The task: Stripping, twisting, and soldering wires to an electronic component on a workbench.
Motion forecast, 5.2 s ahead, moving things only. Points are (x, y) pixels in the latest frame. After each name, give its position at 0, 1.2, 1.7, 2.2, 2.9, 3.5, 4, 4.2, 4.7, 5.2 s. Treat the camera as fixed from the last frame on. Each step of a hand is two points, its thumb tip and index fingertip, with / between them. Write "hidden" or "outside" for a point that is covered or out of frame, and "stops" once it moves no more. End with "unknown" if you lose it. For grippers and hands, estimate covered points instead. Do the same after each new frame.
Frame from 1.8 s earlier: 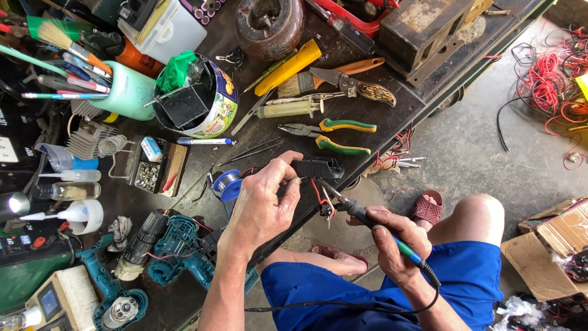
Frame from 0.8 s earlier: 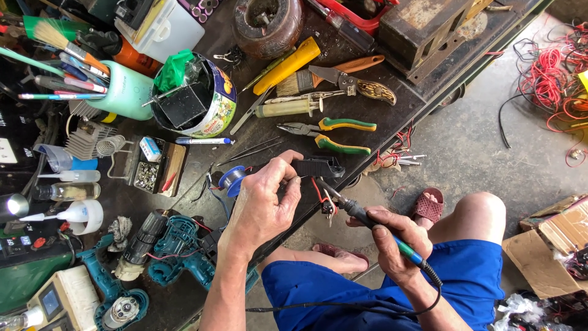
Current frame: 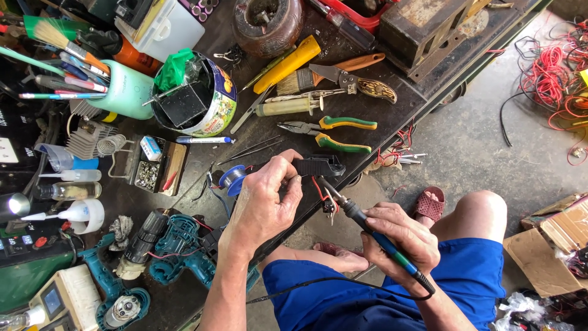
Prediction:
blue-handled soldering iron: (375, 233) (373, 232) (374, 231) (374, 230) (375, 228) (415, 246) (373, 166) stops
right hand: (361, 233)/(368, 221) (362, 232)/(367, 221) (364, 232)/(371, 219) (366, 233)/(372, 219) (369, 232)/(375, 216) (420, 254)/(420, 247) (350, 185)/(369, 170) (350, 176)/(366, 166) (347, 175)/(364, 166) (346, 172)/(362, 165)

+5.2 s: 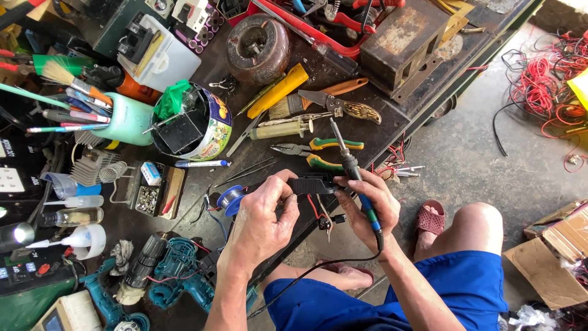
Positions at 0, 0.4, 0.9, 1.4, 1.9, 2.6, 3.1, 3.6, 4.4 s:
blue-handled soldering iron: (357, 182) (358, 181) (357, 181) (357, 181) (357, 181) (357, 182) (359, 183) (362, 177) (364, 168)
black plastic component with attached wires: (311, 186) (311, 185) (310, 185) (311, 185) (311, 186) (310, 190) (333, 190) (323, 191) (308, 192)
blue spool of solder wire: (231, 200) (231, 200) (231, 200) (231, 200) (231, 200) (228, 196) (249, 179) (253, 174) (236, 190)
left hand: (291, 197)/(290, 202) (292, 196)/(290, 201) (290, 197)/(291, 199) (290, 196)/(290, 200) (292, 200)/(291, 204) (266, 209)/(267, 201) (337, 200)/(322, 189) (332, 194)/(331, 192) (281, 206)/(280, 192)
right hand: (335, 191)/(348, 184) (336, 190)/(349, 183) (336, 190)/(348, 183) (336, 190)/(349, 184) (338, 190)/(349, 183) (340, 191)/(350, 185) (342, 192)/(350, 184) (342, 191)/(356, 179) (335, 199)/(360, 168)

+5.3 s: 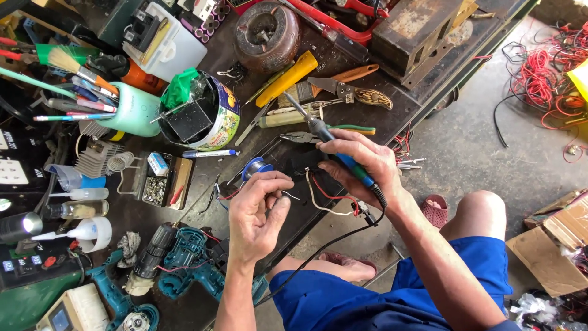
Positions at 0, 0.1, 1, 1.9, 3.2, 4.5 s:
blue-handled soldering iron: (338, 152) (338, 152) (349, 157) (378, 208) (372, 206) (372, 209)
black plastic component with attached wires: (308, 162) (309, 162) (314, 158) (317, 154) (315, 153) (311, 156)
blue spool of solder wire: (256, 170) (258, 169) (259, 166) (269, 163) stops
left hand: (286, 196)/(293, 186) (286, 189)/(294, 185) (300, 170)/(303, 168) (306, 171)/(308, 169) (307, 170)/(310, 169) (290, 181)/(293, 175)
right hand: (322, 164)/(323, 149) (324, 163)/(323, 149) (333, 174)/(335, 153) (373, 210)/(366, 195) (369, 206)/(361, 193) (367, 210)/(360, 198)

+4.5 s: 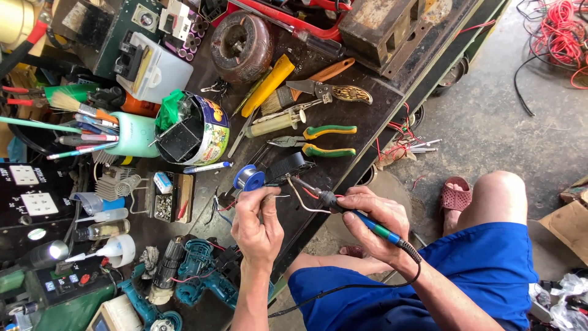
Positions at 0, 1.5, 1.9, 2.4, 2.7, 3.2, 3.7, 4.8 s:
left hand: (269, 193)/(272, 187) (270, 188)/(271, 189) (274, 187)/(273, 188) (274, 186)/(274, 187) (275, 185)/(276, 188) (278, 185)/(279, 185) stops

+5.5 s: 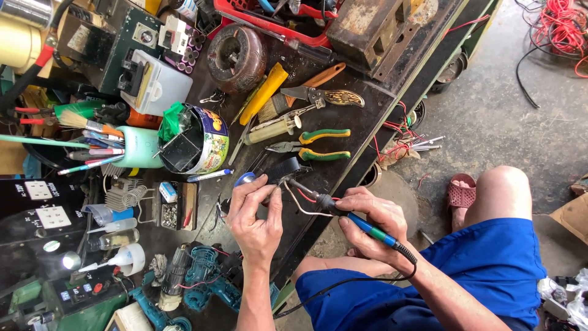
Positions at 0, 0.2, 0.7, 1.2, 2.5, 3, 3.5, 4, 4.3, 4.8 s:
black plastic component with attached wires: (282, 169) (282, 169) (283, 169) (283, 169) (283, 169) (284, 169) (284, 169) (284, 169) (286, 170) (306, 193)
left hand: (276, 186)/(275, 186) (277, 186)/(276, 186) (279, 185)/(278, 186) (278, 186)/(278, 187) (276, 186)/(277, 184) (278, 186)/(278, 187) (278, 186)/(278, 187) (272, 192)/(276, 188) (274, 191)/(275, 188) (289, 192)/(288, 193)
right hand: (343, 219)/(338, 206) (341, 220)/(336, 206) (340, 220)/(334, 206) (340, 220)/(335, 207) (342, 217)/(340, 204) (341, 220)/(337, 208) (347, 224)/(345, 209) (354, 223)/(353, 208) (353, 222)/(353, 207) (343, 213)/(327, 205)

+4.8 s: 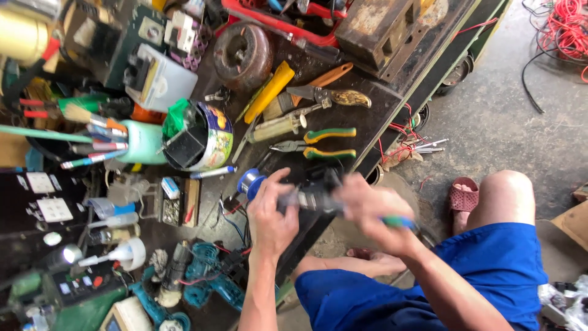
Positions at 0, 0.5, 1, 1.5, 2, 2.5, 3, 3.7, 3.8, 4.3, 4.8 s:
blue-handled soldering iron: (360, 211) (305, 176) (297, 188) (304, 197) (307, 197) (323, 196) (362, 209) (352, 209) stops
black plastic component with attached wires: (311, 191) (280, 184) (273, 187) (277, 190) (278, 191) (280, 183) (284, 182) stops
left hand: (293, 189)/(292, 191) (273, 221)/(274, 208) (275, 218)/(281, 204) (279, 211)/(286, 200) (277, 211)/(280, 206) (279, 208)/(281, 215) (276, 203)/(279, 211) stops
right hand: (348, 212)/(332, 203) (302, 186)/(289, 173) (292, 201)/(281, 181) (290, 208)/(287, 199) (297, 198)/(293, 200) (311, 207)/(313, 199) (356, 213)/(357, 200) (343, 206)/(342, 198) stops

